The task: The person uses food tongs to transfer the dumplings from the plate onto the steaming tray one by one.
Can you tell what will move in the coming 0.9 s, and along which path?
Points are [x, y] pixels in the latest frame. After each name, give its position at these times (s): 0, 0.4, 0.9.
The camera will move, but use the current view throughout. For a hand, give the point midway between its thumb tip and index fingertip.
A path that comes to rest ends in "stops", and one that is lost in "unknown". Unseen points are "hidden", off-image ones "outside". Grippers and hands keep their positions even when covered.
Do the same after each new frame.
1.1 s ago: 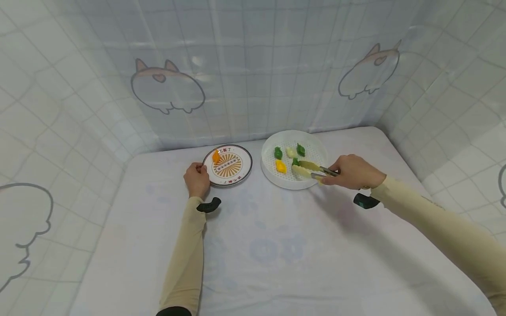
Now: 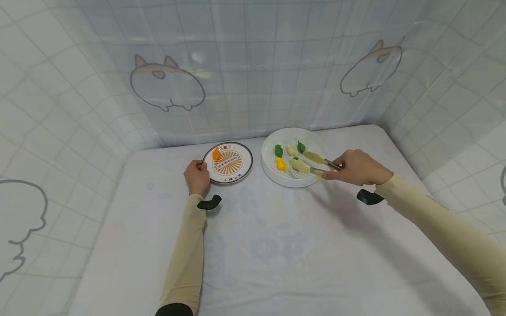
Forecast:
yellow-tipped metal food tongs: [318, 166] [292, 154] [252, 151]
right hand: [321, 177] [296, 162] [254, 163]

